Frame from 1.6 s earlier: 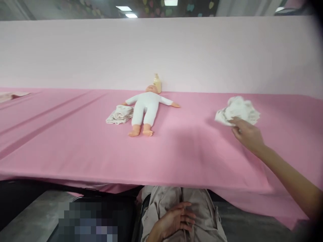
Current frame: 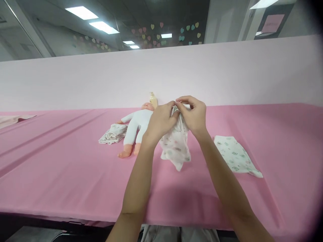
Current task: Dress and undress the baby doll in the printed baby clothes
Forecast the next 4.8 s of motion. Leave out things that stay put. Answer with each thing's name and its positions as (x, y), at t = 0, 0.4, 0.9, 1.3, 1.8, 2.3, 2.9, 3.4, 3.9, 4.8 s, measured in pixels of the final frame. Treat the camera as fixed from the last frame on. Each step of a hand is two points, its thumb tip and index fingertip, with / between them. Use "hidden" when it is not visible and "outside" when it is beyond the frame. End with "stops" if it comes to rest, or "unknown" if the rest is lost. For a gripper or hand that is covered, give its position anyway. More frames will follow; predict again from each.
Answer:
white printed baby shirt: (176, 140) (167, 125) (168, 114) (170, 118) (168, 115) (173, 121) (184, 153) (183, 145) (181, 133) (157, 136)
baby doll with white body: (141, 121) (141, 121) (141, 121) (141, 121) (141, 121) (141, 121) (141, 121) (141, 121) (141, 121) (141, 112)
left hand: (178, 110)/(179, 111) (170, 102)/(169, 114) (160, 98)/(165, 100) (166, 106)/(165, 102) (145, 110)/(151, 98) (143, 107)/(142, 105) (155, 130)/(159, 128) (159, 128)/(160, 128) (159, 121)/(159, 122) (143, 115)/(136, 117)
right hand: (179, 102)/(177, 102) (184, 101)/(180, 102) (191, 101)/(195, 104) (196, 105)/(192, 104) (205, 111)/(205, 106) (228, 104)/(232, 99) (209, 131)/(207, 130) (205, 128)/(203, 128) (201, 121)/(203, 123) (158, 121)/(157, 122)

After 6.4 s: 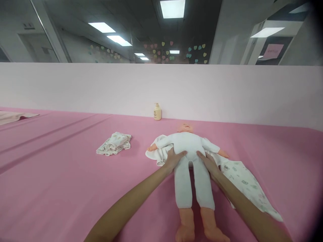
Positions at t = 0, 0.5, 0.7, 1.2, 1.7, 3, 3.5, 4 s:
white printed baby shirt: (160, 154) (160, 154) (160, 154) (160, 154) (160, 154) (169, 155) (166, 152) (163, 150)
baby doll with white body: (189, 152) (191, 153) (191, 152) (191, 155) (192, 157) (194, 161) stops
left hand: (187, 151)/(183, 146) (186, 155)/(181, 147) (185, 156)/(179, 147) (184, 157)/(178, 149) unknown
right hand: (197, 151)/(196, 151) (199, 154)/(197, 153) (200, 154)/(198, 152) (199, 154)/(197, 153) (182, 146)/(178, 140) (174, 134)/(175, 131) (172, 136)/(169, 127) (166, 140)/(165, 136)

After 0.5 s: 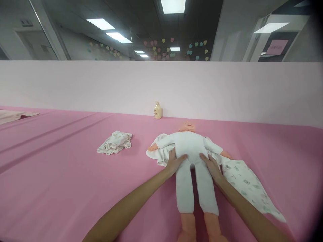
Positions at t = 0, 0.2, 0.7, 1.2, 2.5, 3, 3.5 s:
white printed baby shirt: (161, 154) (161, 154) (161, 154) (161, 154) (170, 154) (167, 151) (163, 149)
baby doll with white body: (192, 152) (192, 151) (192, 154) (193, 156) (195, 160) stops
right hand: (200, 153)/(198, 152) (201, 153)/(199, 151) (200, 153)/(198, 152) (183, 145)/(178, 139) (175, 133)/(176, 130) (172, 135)/(169, 126) (166, 138)/(165, 135)

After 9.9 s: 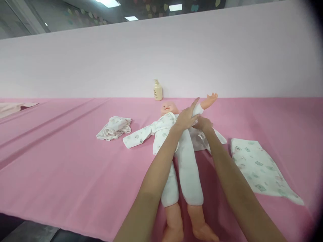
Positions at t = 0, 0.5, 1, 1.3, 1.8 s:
white printed baby shirt: (166, 131) (171, 128) (172, 131) (173, 130) (182, 137)
baby doll with white body: (179, 147) (174, 147) (172, 149) (173, 149) hidden
left hand: (200, 114)/(198, 100) (200, 118)/(203, 107) (197, 120)/(199, 112) (200, 125)/(202, 116) unknown
right hand: (191, 126)/(196, 119) (220, 110)/(218, 107) (217, 110)/(214, 99) (208, 114)/(206, 107) (190, 123)/(187, 117)

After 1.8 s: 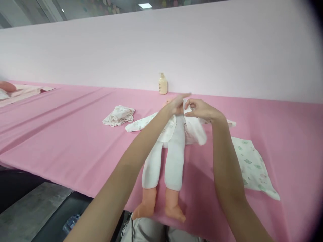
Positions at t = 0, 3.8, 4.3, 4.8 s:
white printed baby shirt: (174, 126) (169, 137) (176, 123) (174, 124)
baby doll with white body: hidden (166, 151) (175, 137) (174, 135)
right hand: (186, 116)/(184, 111) (190, 147)/(186, 148) (177, 136)/(186, 130) (181, 136)/(179, 130)

